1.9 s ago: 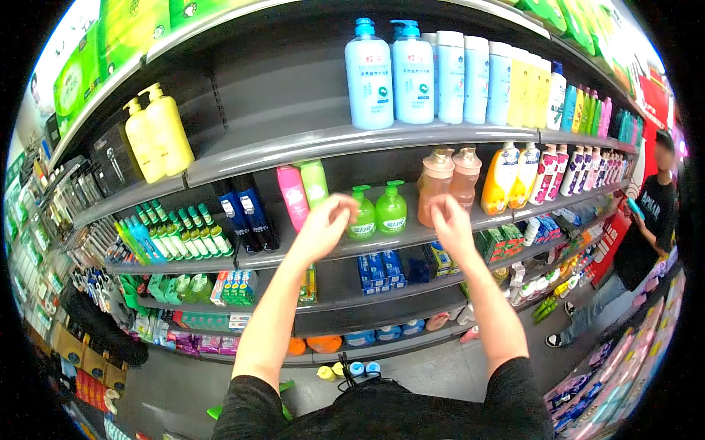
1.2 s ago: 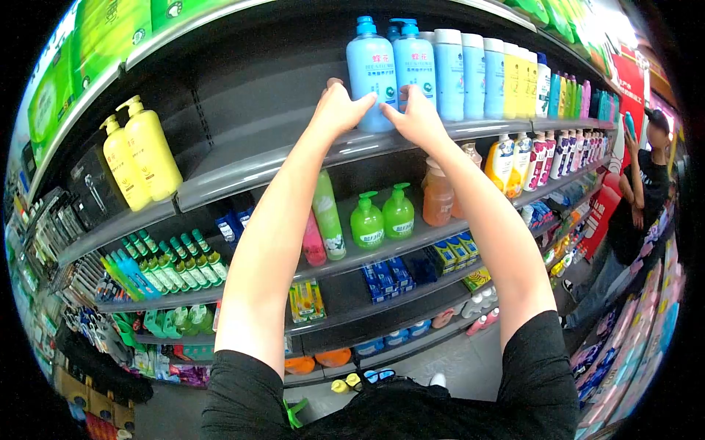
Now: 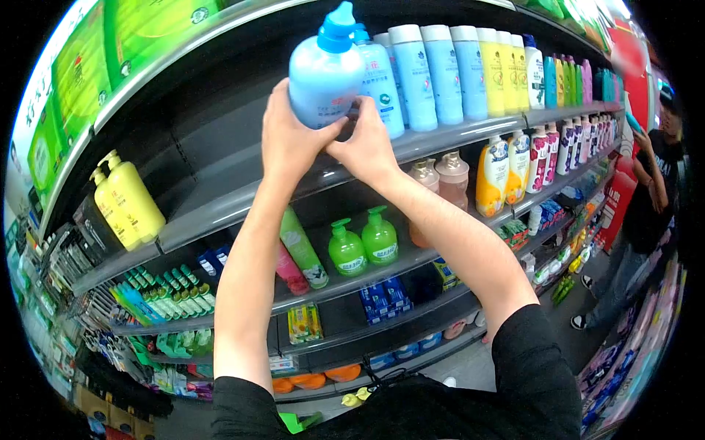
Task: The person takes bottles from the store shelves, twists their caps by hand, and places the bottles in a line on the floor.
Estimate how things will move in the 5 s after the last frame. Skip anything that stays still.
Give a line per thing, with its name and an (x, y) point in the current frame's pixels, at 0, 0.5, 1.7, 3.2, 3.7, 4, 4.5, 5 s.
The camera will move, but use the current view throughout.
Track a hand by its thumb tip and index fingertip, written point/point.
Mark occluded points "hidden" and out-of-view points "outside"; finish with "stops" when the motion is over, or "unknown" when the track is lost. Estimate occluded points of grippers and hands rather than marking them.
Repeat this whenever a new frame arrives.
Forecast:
light blue pump bottle: (327, 77) (431, 131) (471, 295) (526, 308) (531, 309) (529, 310) (525, 315) (507, 324)
left hand: (339, 120)/(297, 83) (410, 192)/(379, 112) (476, 327)/(459, 293) (514, 344)/(485, 315) (519, 345)/(493, 315) (518, 346)/(491, 317) (516, 350)/(488, 321) (513, 350)/(482, 325)
right hand: (330, 137)/(351, 104) (382, 201)/(436, 162) (511, 282)/(517, 268) (539, 286)/(534, 276) (534, 285)/(544, 275) (539, 278)/(538, 272) (538, 264)/(532, 272) (536, 271)/(526, 260)

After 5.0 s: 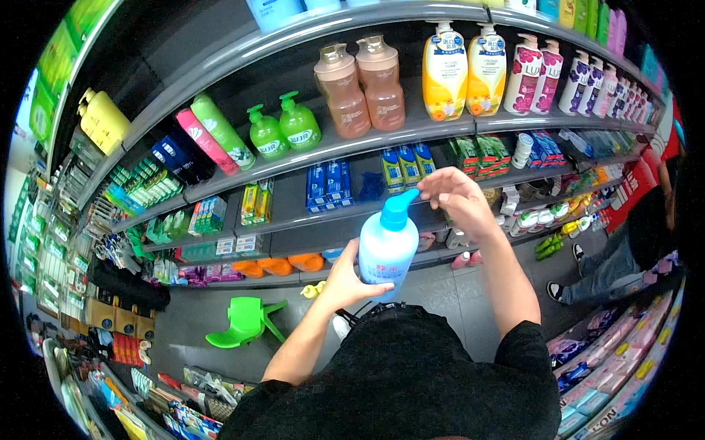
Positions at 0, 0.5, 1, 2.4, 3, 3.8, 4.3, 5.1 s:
light blue pump bottle: (388, 250) (397, 257) (391, 262) (377, 294) (368, 287) stops
left hand: (391, 287)/(371, 240) (393, 293)/(376, 244) (389, 292)/(373, 251) (385, 299)/(378, 301) (375, 293)/(368, 294) (345, 338)/(345, 341) (331, 353)/(333, 361) (318, 308)/(313, 315)
right hand: (438, 197)/(430, 178) (422, 255)/(414, 226) (408, 261)/(406, 238) (376, 295)/(378, 287) (367, 289)/(369, 282) (408, 291)/(416, 292) (434, 290)/(444, 293) (429, 292)/(433, 301)

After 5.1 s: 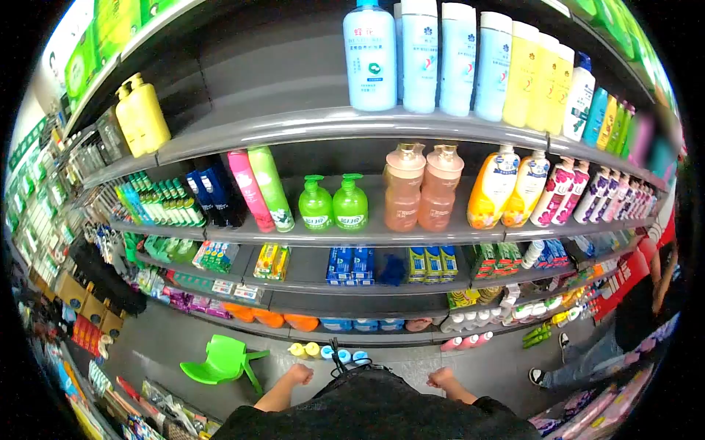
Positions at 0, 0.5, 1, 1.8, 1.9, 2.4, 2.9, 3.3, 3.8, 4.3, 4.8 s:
left hand: (315, 373)/(309, 378) (300, 378)/(293, 381) (305, 375)/(295, 380) (296, 386)/(294, 388) (299, 382)/(296, 384) (305, 376)/(304, 381) (308, 365)/(308, 368) (298, 238)/(300, 235) (357, 78)/(328, 59) (380, 70)/(347, 65) (381, 74)/(349, 59)
right hand: (426, 373)/(428, 381) (419, 397)/(425, 399) (409, 404)/(415, 412) (412, 400)/(414, 401) (414, 396)/(416, 397) (418, 407)/(420, 415) (422, 410)/(425, 411) (439, 256)/(440, 253) (379, 85)/(400, 73) (369, 82)/(395, 72) (372, 83)/(393, 70)

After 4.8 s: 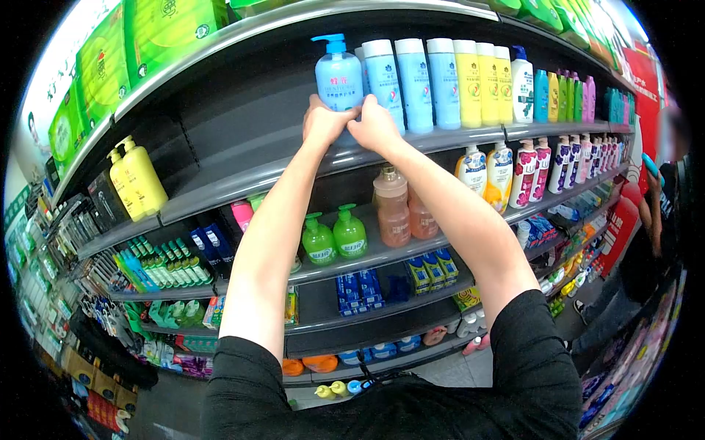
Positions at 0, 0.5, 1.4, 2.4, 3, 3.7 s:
light blue pump bottle: (339, 86) (354, 76) (409, 236) (392, 378) (417, 382) (423, 390)
left hand: (357, 112)/(326, 104) (358, 125)/(316, 88) (396, 301)/(368, 249) (377, 400)/(369, 373) (414, 396)/(406, 379) (424, 392)/(419, 393)
right hand: (352, 121)/(366, 107) (360, 141)/(376, 112) (411, 225)/(411, 190) (394, 374)/(402, 361) (416, 377)/(422, 368) (423, 391)/(426, 384)

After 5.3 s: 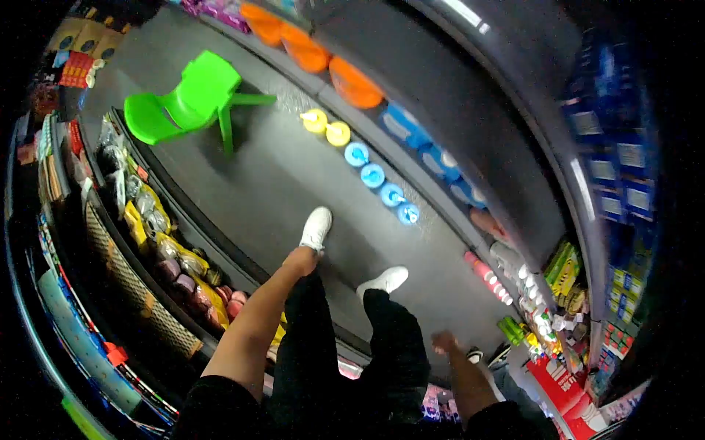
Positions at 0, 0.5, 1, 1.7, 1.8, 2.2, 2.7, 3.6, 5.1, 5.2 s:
left hand: (319, 255)/(310, 259) (276, 295)/(276, 285) (278, 263)/(281, 259) (274, 313)/(274, 313) (279, 306)/(279, 305) (311, 310)/(312, 306) (297, 277)/(300, 279) unknown
right hand: (426, 337)/(432, 337) (436, 364)/(433, 366) (446, 371)/(441, 371) (415, 366)/(414, 370) (420, 356)/(423, 355) (437, 352)/(437, 348) (434, 359)/(432, 357) (437, 384)/(430, 382) unknown

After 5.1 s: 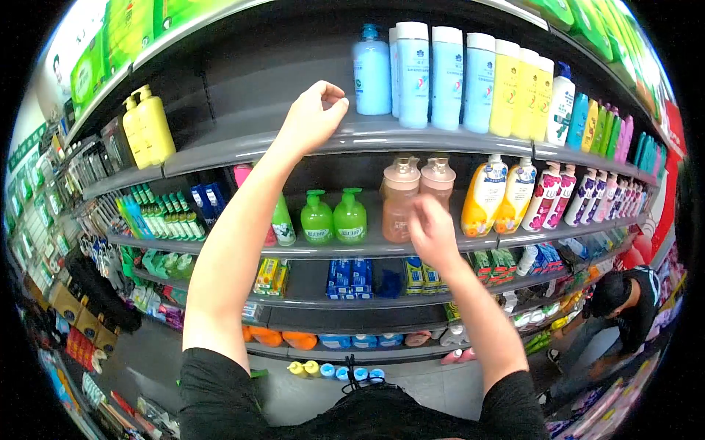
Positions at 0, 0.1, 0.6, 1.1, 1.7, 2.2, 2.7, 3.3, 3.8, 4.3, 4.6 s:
light blue pump bottle: (371, 74) (371, 74) (371, 73) (370, 74) (354, 68) (332, 61) (396, 286) (403, 330) (411, 336) (381, 346) (379, 335)
left hand: (344, 102)/(337, 96) (349, 96)/(335, 89) (371, 88)/(341, 80) (389, 85)/(358, 78) (364, 87)/(334, 66) (349, 102)/(311, 63) (404, 327)/(391, 283) (403, 355)/(393, 328) (377, 360)/(382, 334) (354, 380)/(386, 347) (335, 357)/(351, 326)
right hand: (412, 216)/(411, 210) (398, 177)/(396, 167) (366, 126)/(372, 113) (363, 134)/(370, 122) (367, 125)/(373, 115) (381, 113)/(395, 93) (411, 336)/(421, 282) (405, 365)/(411, 334) (424, 367)/(398, 336) (414, 371)/(359, 345) (371, 375)/(377, 337)

